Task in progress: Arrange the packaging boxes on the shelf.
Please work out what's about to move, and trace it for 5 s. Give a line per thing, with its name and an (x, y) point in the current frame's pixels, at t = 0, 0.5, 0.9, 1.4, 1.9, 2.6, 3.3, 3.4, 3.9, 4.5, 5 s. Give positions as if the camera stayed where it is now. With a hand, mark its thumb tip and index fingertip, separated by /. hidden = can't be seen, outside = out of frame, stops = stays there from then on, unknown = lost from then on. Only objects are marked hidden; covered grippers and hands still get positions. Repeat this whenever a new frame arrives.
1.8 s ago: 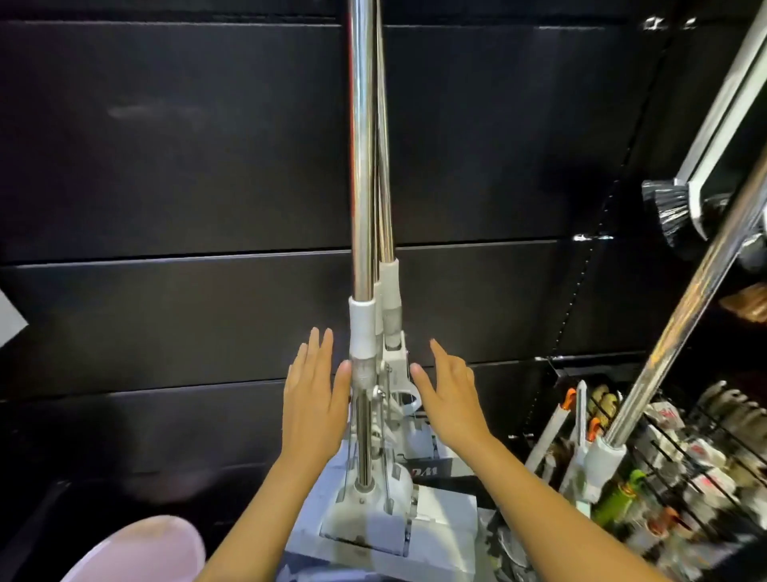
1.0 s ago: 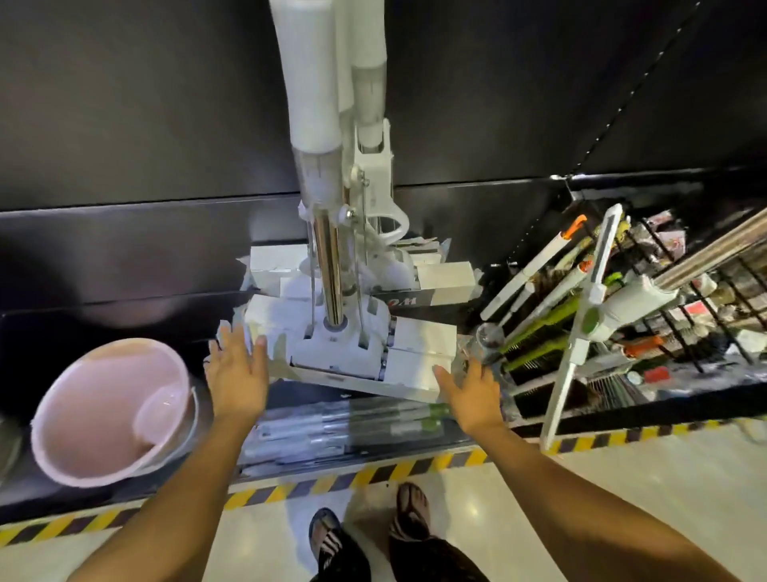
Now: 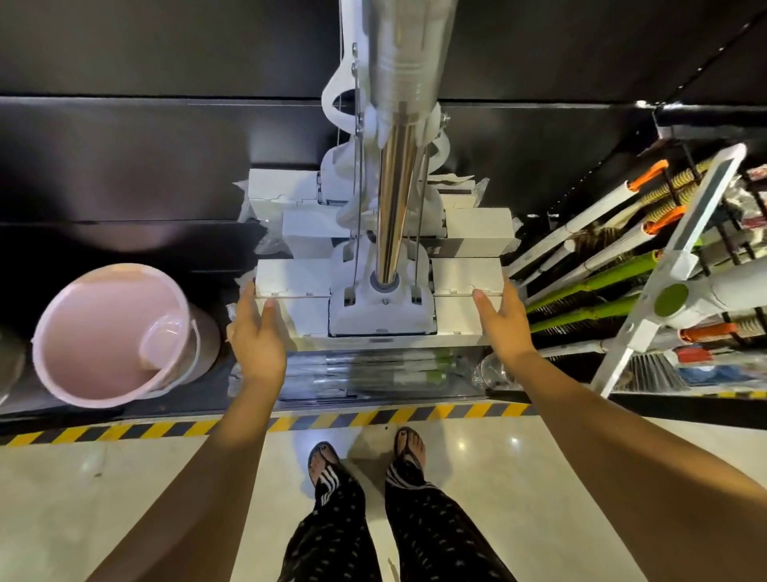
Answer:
white sponge mop with steel handle: (387, 264) (391, 252) (377, 259) (377, 259) (377, 259) (377, 259) (383, 261) (383, 263) (375, 280) (337, 284) (337, 284)
white sponge mop with steel handle: (360, 258) (363, 249) (349, 253) (349, 253) (349, 253) (349, 253) (350, 248) (349, 252) (320, 290) stops
white sponge mop with steel handle: (360, 216) (360, 216) (364, 211) (355, 203) (335, 215) (346, 191) (337, 195) stops
left hand: (267, 302)/(253, 281) (235, 261)/(236, 261) (304, 238)/(276, 213) (277, 240)/(259, 218) (262, 258)/(242, 237) (277, 233)/(265, 219) (260, 240)/(264, 244) (263, 246)/(260, 241) (286, 314)/(254, 294) (288, 404)/(236, 366) (133, 549)/(77, 474)
right hand: (475, 290)/(493, 273) (500, 248)/(533, 240) (471, 231)/(500, 217) (469, 241)/(482, 222) (453, 260)/(466, 243) (471, 232)/(491, 217) (486, 265)/(505, 257) (485, 269)/(510, 260) (473, 321)/(505, 314) (370, 402)/(384, 363) (295, 462)/(295, 398)

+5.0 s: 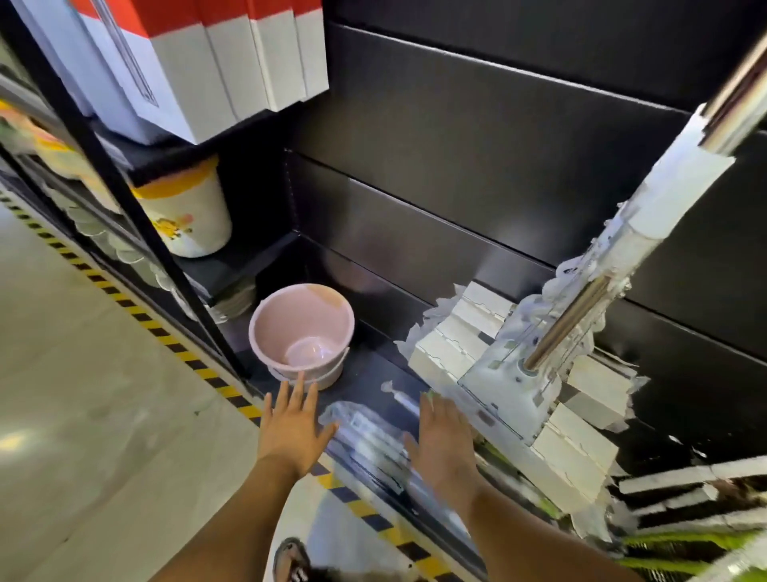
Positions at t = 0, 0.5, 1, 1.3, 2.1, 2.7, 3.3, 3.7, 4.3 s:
red and white LAHG mop box: (156, 54) (156, 54) (156, 54) outside outside outside stops
red and white LAHG mop box: (234, 54) (234, 54) (234, 54) (234, 54) outside outside outside outside outside
red and white LAHG mop box: (278, 48) (278, 48) (278, 48) outside outside outside outside outside outside
red and white LAHG mop box: (312, 42) (312, 42) (312, 42) (312, 42) (312, 42) (312, 42) outside outside outside
left hand: (340, 413)/(312, 367) (215, 228)/(179, 184) outside outside outside outside outside outside outside
right hand: (405, 462)/(429, 420) (329, 237)/(370, 210) outside outside outside outside outside outside outside

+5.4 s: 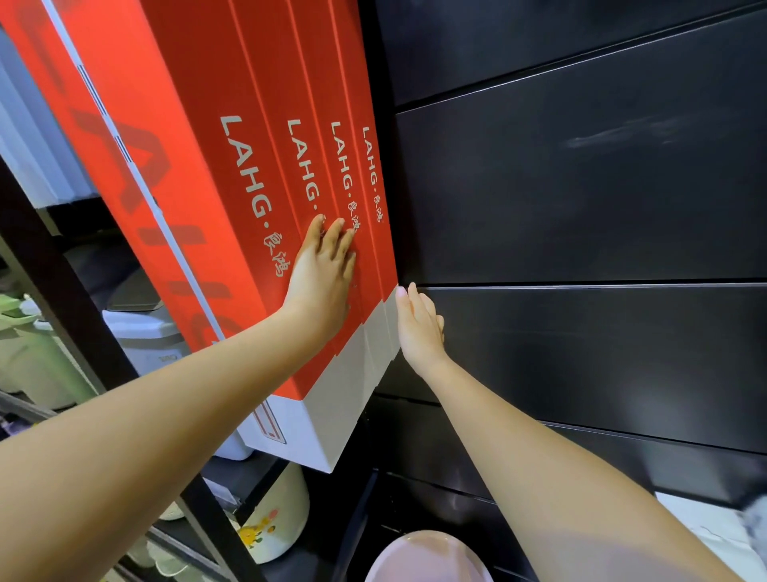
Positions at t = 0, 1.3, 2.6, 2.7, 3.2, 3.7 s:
left hand: (355, 294)/(359, 236) (231, 300)/(160, 241) (183, 284)/(131, 240) (191, 284)/(145, 238) (187, 294)/(144, 241) (180, 297)/(176, 249)
right hand: (403, 287)/(414, 280) (358, 308)/(374, 296) (225, 299)/(301, 239) (229, 298)/(286, 232) (225, 307)/(280, 241) (223, 311)/(275, 246)

